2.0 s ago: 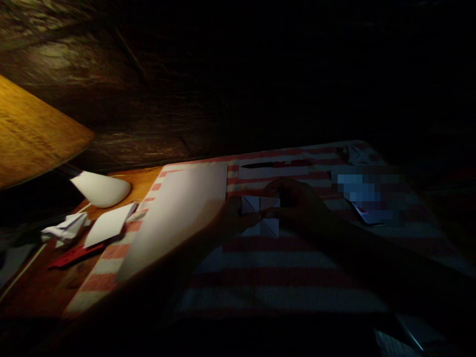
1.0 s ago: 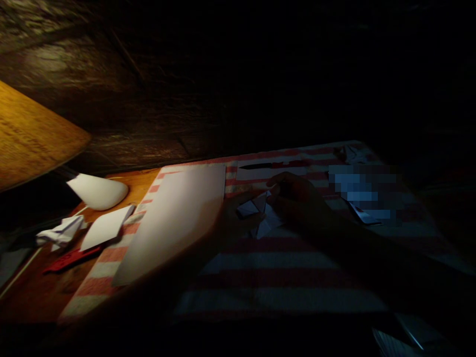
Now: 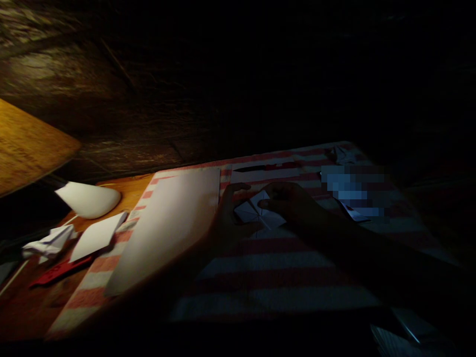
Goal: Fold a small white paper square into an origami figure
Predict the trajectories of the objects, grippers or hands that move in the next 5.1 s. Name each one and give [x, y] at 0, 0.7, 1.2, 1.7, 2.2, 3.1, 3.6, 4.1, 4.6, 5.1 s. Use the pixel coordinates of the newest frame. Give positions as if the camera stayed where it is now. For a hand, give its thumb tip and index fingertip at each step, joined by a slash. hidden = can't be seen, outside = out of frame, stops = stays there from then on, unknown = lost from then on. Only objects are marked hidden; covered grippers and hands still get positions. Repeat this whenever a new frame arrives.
folded white origami paper: [259, 210] [262, 206] [256, 214] [253, 213] [253, 213] [253, 215] [251, 216] stops
left hand: [266, 225]/[250, 190] [269, 229]/[259, 212] [266, 222]/[260, 206] [262, 212]/[258, 204] [258, 214]/[255, 208] [258, 214]/[255, 206] [255, 213]/[251, 209] [257, 210]/[252, 209] [255, 209]/[248, 207] [254, 209]/[247, 206]
right hand: [257, 206]/[264, 199] [264, 192]/[282, 195] [259, 206]/[269, 194] [260, 204]/[264, 195] [261, 205]/[262, 196] [265, 206]/[261, 199] [265, 206]/[261, 211] [263, 209]/[261, 214] [263, 207]/[260, 198] [262, 208]/[264, 203]

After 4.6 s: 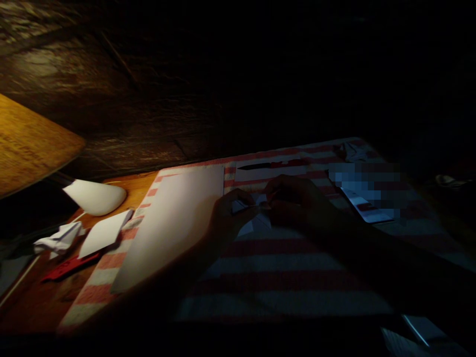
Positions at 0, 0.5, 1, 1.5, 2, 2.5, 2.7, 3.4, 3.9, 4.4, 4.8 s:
folded white origami paper: [253, 213] [253, 213] [256, 216] [263, 226] [265, 225] [265, 227] [265, 229] [265, 233] [265, 234] [264, 232] [262, 229]
left hand: [260, 208]/[252, 206] [259, 208]/[252, 204] [263, 212]/[257, 197] [267, 219]/[265, 206] [268, 218]/[265, 210] [269, 219]/[268, 216] [270, 220]/[267, 217] [267, 226]/[258, 230] [269, 228]/[258, 229] [276, 223]/[256, 204] [266, 223]/[253, 209]
right hand: [268, 206]/[266, 197] [267, 207]/[269, 202] [267, 210]/[265, 205] [266, 209]/[263, 207] [267, 203]/[266, 204] [266, 206]/[271, 211] [266, 204]/[270, 212] [264, 209]/[270, 218] [264, 210]/[273, 218] [263, 227]/[265, 218] [263, 227]/[267, 221]

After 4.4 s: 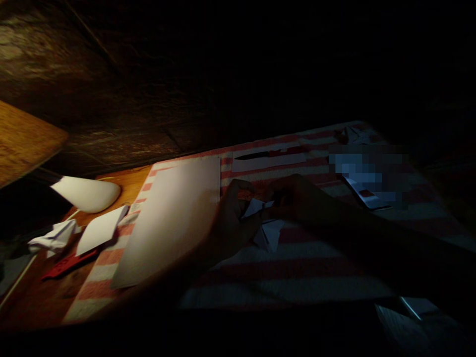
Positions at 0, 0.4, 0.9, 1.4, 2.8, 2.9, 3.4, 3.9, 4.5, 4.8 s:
folded white origami paper: [263, 222] [261, 219] [261, 219] [263, 216] [263, 219] [263, 218] [259, 210] [258, 213] [258, 203] [258, 202]
left hand: [276, 213]/[254, 195] [265, 213]/[251, 199] [270, 214]/[252, 202] [267, 209]/[261, 214] [268, 212]/[264, 215] [268, 211]/[262, 215] [268, 210]/[260, 212] [268, 213]/[261, 211] [266, 207]/[257, 207] [268, 205]/[259, 207]
right hand: [262, 217]/[264, 209] [262, 218]/[267, 212] [260, 211]/[269, 216] [261, 198]/[270, 204] [260, 201]/[274, 208] [259, 199]/[275, 208] [258, 196]/[274, 202] [260, 204]/[266, 203] [261, 190]/[272, 199] [258, 200]/[268, 203]

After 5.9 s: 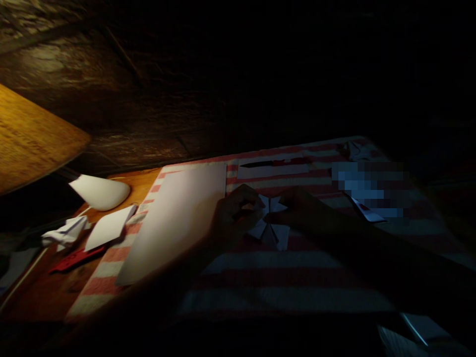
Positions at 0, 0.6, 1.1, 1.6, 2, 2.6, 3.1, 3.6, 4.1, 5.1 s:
left hand: [264, 213]/[264, 211] [260, 224]/[261, 223] [266, 210]/[256, 197] [264, 207]/[262, 203] [264, 209]/[261, 206] [265, 207]/[258, 207] [262, 207]/[254, 205] [264, 206]/[260, 206] [262, 208]/[257, 211] [267, 211]/[261, 217]
right hand: [263, 221]/[267, 222] [268, 226]/[270, 226] [261, 219]/[271, 221] [264, 215]/[271, 214] [262, 212]/[264, 212] [259, 214]/[264, 212] [261, 211]/[264, 211] [262, 213]/[262, 210] [261, 216]/[259, 210] [262, 221]/[267, 217]

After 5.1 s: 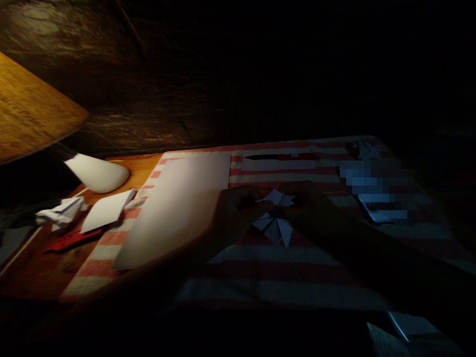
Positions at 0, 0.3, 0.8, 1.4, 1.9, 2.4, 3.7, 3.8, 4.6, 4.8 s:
folded white origami paper: [274, 214] [273, 216] [273, 219] [265, 202] [264, 200] [265, 209] [265, 197] [265, 197] [264, 202] [268, 201]
left hand: [272, 205]/[265, 210] [273, 205]/[259, 213] [271, 206]/[253, 215] [272, 207]/[266, 196] [270, 202]/[263, 199] [272, 213]/[265, 212] [268, 195]/[247, 172] [270, 197]/[253, 179] [276, 212]/[259, 210] [276, 209]/[258, 211]
right hand: [266, 214]/[271, 210] [267, 215]/[269, 211] [265, 218]/[263, 212] [268, 195]/[269, 203] [278, 177]/[281, 198] [267, 211]/[275, 206] [268, 203]/[272, 197] [268, 202]/[274, 197] [264, 224]/[262, 218] [263, 223]/[265, 220]

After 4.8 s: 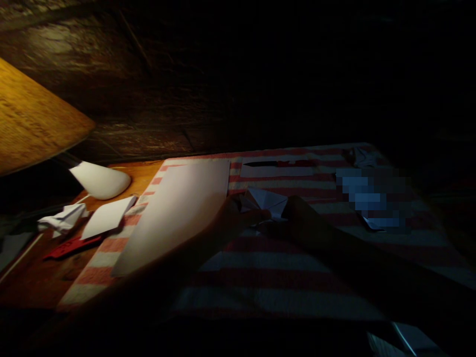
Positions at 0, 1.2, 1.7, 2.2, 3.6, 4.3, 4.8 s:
folded white origami paper: [266, 207] [261, 199] [261, 201] [258, 197] [263, 212] stops
left hand: [274, 215]/[256, 217] [263, 205]/[256, 207] [266, 208]/[254, 213] [260, 201]/[258, 199] [270, 213]/[262, 214] [270, 214]/[259, 216] [267, 215]/[267, 203]
right hand: [261, 229]/[263, 226] [265, 206]/[266, 208] [263, 214]/[263, 213] [262, 208]/[271, 217] [269, 204]/[271, 206] [272, 198]/[277, 199] [274, 209]/[277, 206]

